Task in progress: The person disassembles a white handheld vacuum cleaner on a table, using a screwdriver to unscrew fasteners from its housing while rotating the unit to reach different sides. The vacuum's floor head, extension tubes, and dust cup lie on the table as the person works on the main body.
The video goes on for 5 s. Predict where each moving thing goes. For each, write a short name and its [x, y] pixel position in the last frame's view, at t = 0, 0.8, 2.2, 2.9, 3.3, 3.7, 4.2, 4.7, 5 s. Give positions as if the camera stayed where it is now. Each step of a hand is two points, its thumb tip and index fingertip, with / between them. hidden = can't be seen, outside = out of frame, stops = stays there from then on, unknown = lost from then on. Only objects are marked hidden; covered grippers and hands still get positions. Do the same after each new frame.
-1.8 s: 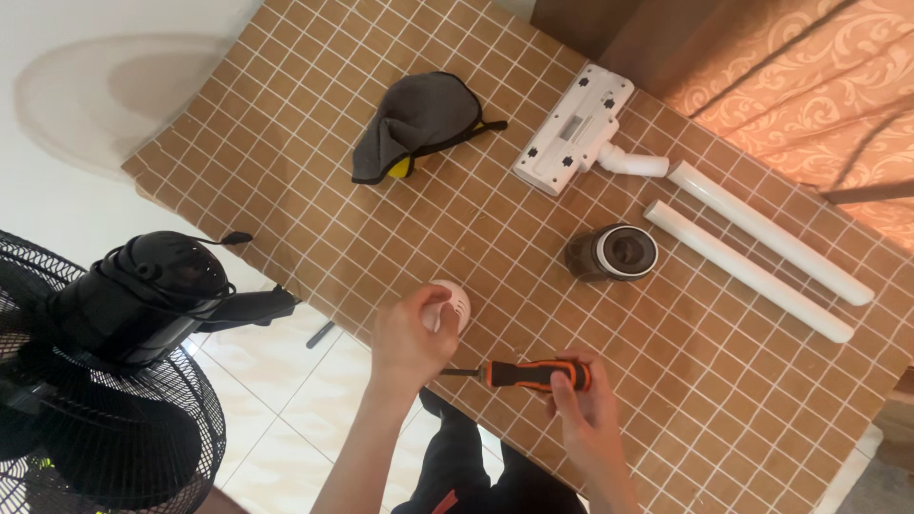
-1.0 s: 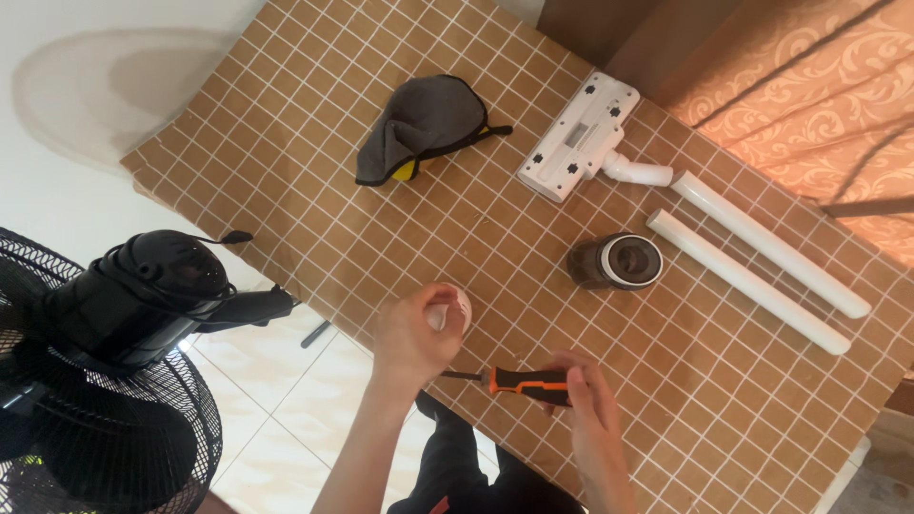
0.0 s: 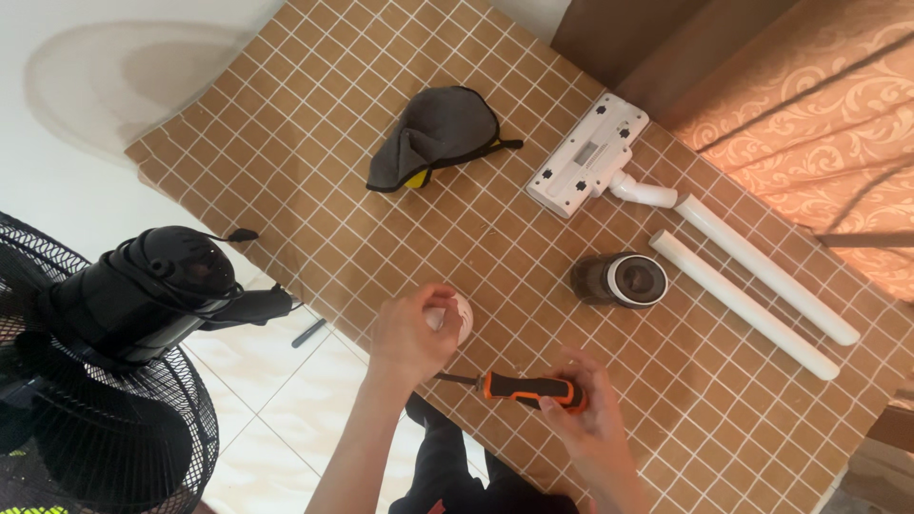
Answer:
white handheld vacuum body: [450, 318] [455, 318] [452, 318] [451, 323] [450, 324] [448, 315] [443, 305] [439, 294] [441, 294]
orange and black screwdriver: [517, 387] [523, 364] [513, 388] [501, 409] [503, 406] [507, 400] [516, 377] [513, 365] [520, 363]
left hand: [455, 310]/[453, 294] [458, 287]/[451, 272] [454, 307]/[454, 288] [454, 325]/[454, 304] [451, 320]/[453, 301] [451, 309]/[449, 290] [440, 297]/[437, 279] [430, 288]/[429, 270] [436, 286]/[433, 271]
right hand: [544, 399]/[562, 351] [582, 367]/[566, 345] [547, 393]/[570, 362] [555, 410]/[553, 390] [533, 428]/[552, 388] [558, 387]/[547, 381] [555, 363]/[551, 357] [551, 370]/[560, 333] [552, 347]/[546, 337]

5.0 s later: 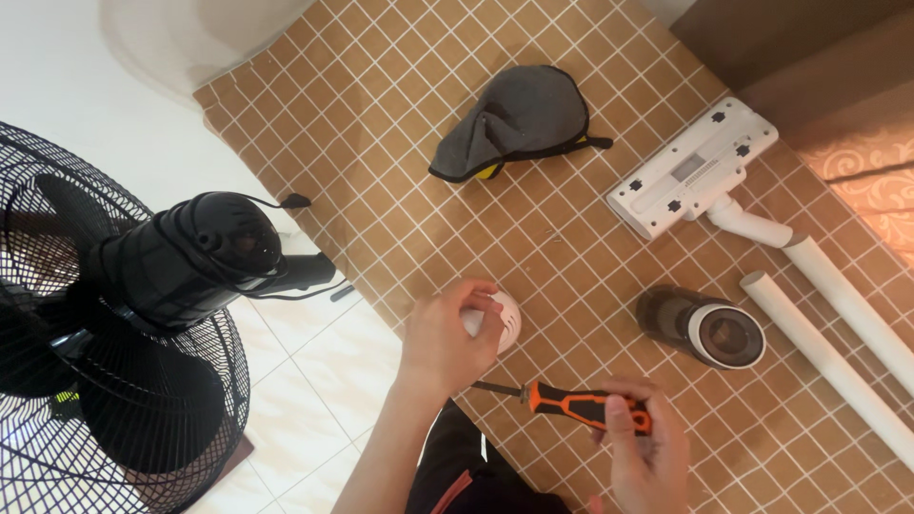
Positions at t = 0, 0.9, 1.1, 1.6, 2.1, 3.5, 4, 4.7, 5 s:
white handheld vacuum body: [497, 321] [499, 336] [505, 339] [512, 337] [515, 332] [512, 324] stops
orange and black screwdriver: [570, 404] [592, 418] [587, 422] [575, 423] [580, 419] [579, 414] [576, 408] [591, 412] [580, 404]
left hand: [493, 312]/[492, 292] [507, 342]/[503, 331] [509, 345]/[504, 332] [509, 331]/[504, 316] [513, 320]/[509, 302] [511, 310]/[506, 290] [508, 305]/[504, 288] stops
right hand: [611, 396]/[604, 381] [650, 410]/[641, 384] [655, 404]/[626, 387] [633, 411]/[630, 386] [637, 421]/[635, 389] [641, 410]/[631, 385] [639, 401]/[630, 378] [645, 426]/[647, 395] [632, 426]/[636, 389]

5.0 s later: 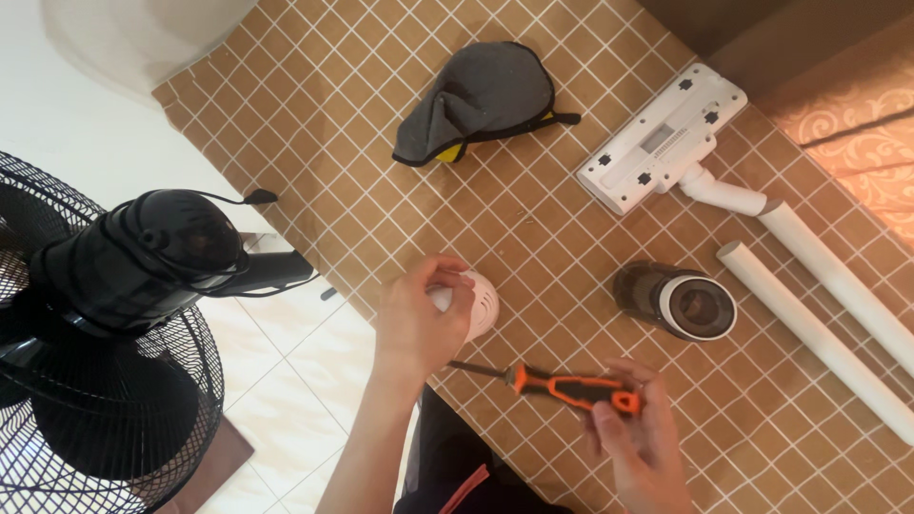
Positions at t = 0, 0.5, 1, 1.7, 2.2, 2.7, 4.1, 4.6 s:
white handheld vacuum body: [474, 303] [475, 308] [470, 315] [428, 326] [525, 325] [530, 326] [517, 320] [517, 320]
orange and black screwdriver: [551, 385] [555, 394] [567, 405] [611, 373] [572, 364] [548, 375] [563, 290] [582, 298]
small metal screw: hidden hidden hidden [520, 308] [537, 266] [524, 286] [540, 201] [563, 190]
left hand: [462, 285]/[461, 268] [466, 295]/[467, 275] [458, 306]/[457, 288] [397, 325]/[388, 304] [472, 320]/[477, 309] [472, 319]/[473, 301] [520, 215]/[515, 212] [533, 208]/[535, 195]
right hand: [603, 404]/[607, 367] [597, 404]/[610, 371] [606, 407]/[605, 392] [677, 394]/[652, 384] [610, 406]/[593, 373] [556, 410]/[547, 380] [567, 301]/[552, 303] [587, 308]/[569, 308]

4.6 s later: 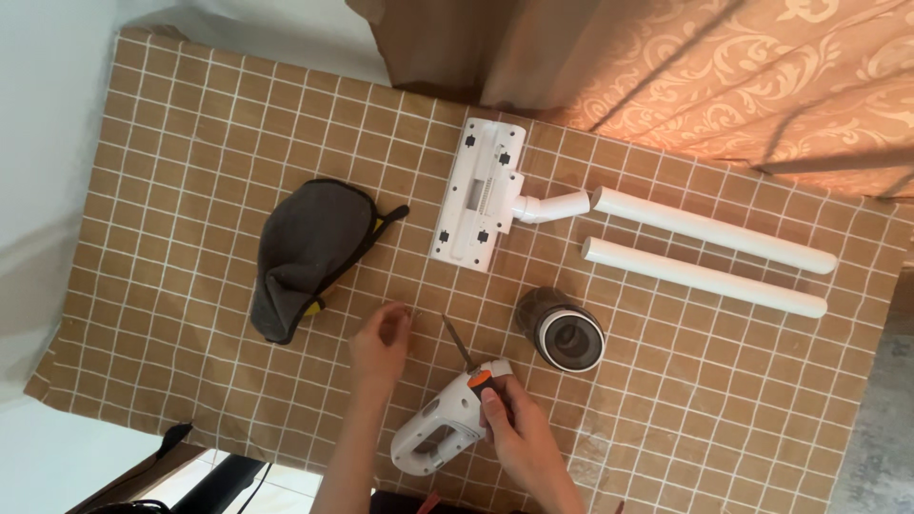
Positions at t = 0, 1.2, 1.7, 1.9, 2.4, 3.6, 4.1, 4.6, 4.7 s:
white handheld vacuum body: [448, 420] [447, 446] [451, 491] outside [456, 478] [390, 479] [382, 469] [378, 442] [370, 443]
orange and black screwdriver: [481, 383] [515, 450] [485, 492] [503, 485] [530, 459] outside outside [472, 503] [463, 505]
left hand: [406, 317]/[403, 303] [445, 491]/[431, 458] outside/[433, 453] outside/[437, 472] [438, 489]/[431, 455] [388, 494]/[349, 483] [376, 495]/[349, 482] [383, 464]/[353, 477] [376, 458]/[351, 474]
right hand: [487, 393]/[477, 395] [480, 456]/[496, 450] outside/[462, 466] [473, 511]/[488, 474] [502, 465]/[505, 449] outside outside/[458, 513] outside/[475, 473] [492, 509]/[486, 471]

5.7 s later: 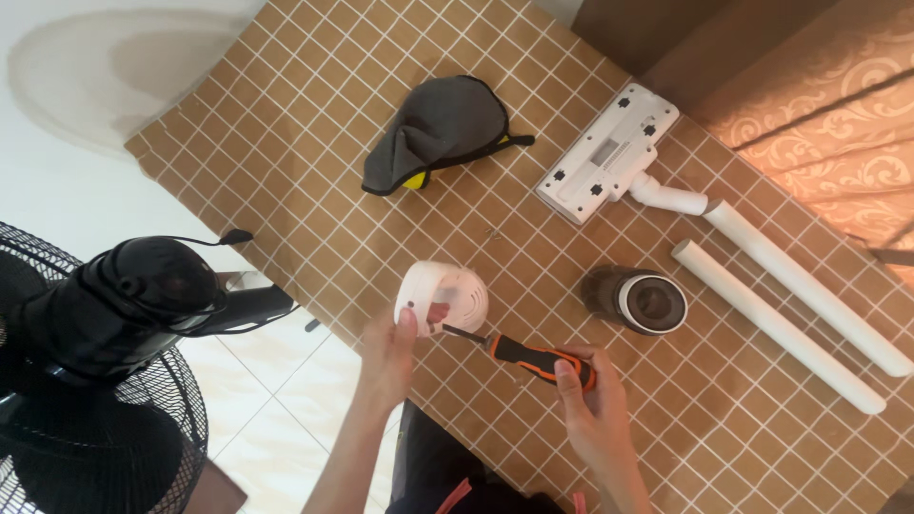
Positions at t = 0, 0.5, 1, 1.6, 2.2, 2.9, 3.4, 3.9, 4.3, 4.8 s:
white handheld vacuum body: [443, 298] [450, 294] [462, 291] [463, 290] [467, 300] [485, 319] [481, 310] [479, 300] [462, 289] [454, 289]
orange and black screwdriver: [524, 356] [523, 355] [527, 352] [527, 354] [527, 356] [520, 386] [517, 376] [508, 374] [499, 358] [492, 367]
left hand: [410, 305]/[435, 299] [432, 283]/[418, 271] [450, 265]/[428, 264] [451, 265]/[463, 258] [449, 278]/[460, 269] [467, 310]/[475, 301] [465, 293]/[473, 280] [472, 266]/[481, 257] [453, 248]/[455, 232] [441, 249]/[445, 241]
right hand: [561, 363]/[558, 353] [555, 378]/[564, 352] [568, 349]/[568, 333] [573, 344]/[581, 328] [560, 360]/[568, 337] [546, 397]/[555, 381] [557, 377]/[555, 375] [535, 380]/[541, 365] [546, 362]/[541, 353] [498, 391]/[531, 355]

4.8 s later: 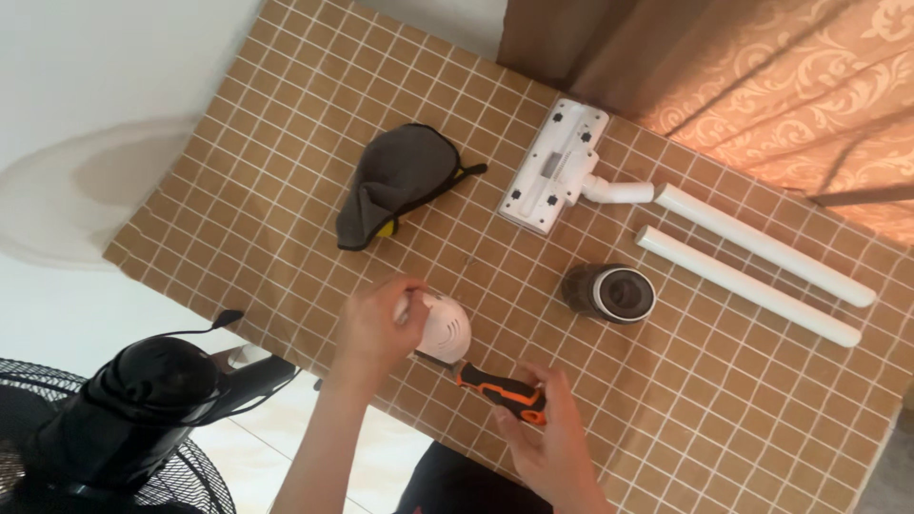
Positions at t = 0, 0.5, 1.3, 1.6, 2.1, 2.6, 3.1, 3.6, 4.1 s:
orange and black screwdriver: [491, 388] [498, 394] [494, 394] [489, 412] [486, 407] [495, 380] [495, 376] [506, 387] [515, 391]
left hand: [420, 292]/[422, 283] [423, 304]/[423, 296] [428, 300]/[424, 290] [442, 311]/[435, 292] [436, 310]/[422, 298] [419, 294]/[407, 290] [424, 286]/[409, 281] [446, 282]/[434, 278] [443, 281]/[430, 278]
right hand: [502, 410]/[523, 369] [511, 418]/[524, 380] [535, 395]/[520, 391] [499, 442]/[497, 404] [488, 416]/[499, 399] [536, 385]/[536, 366] [525, 387]/[544, 346] [520, 408]/[534, 368] [532, 411]/[531, 384]

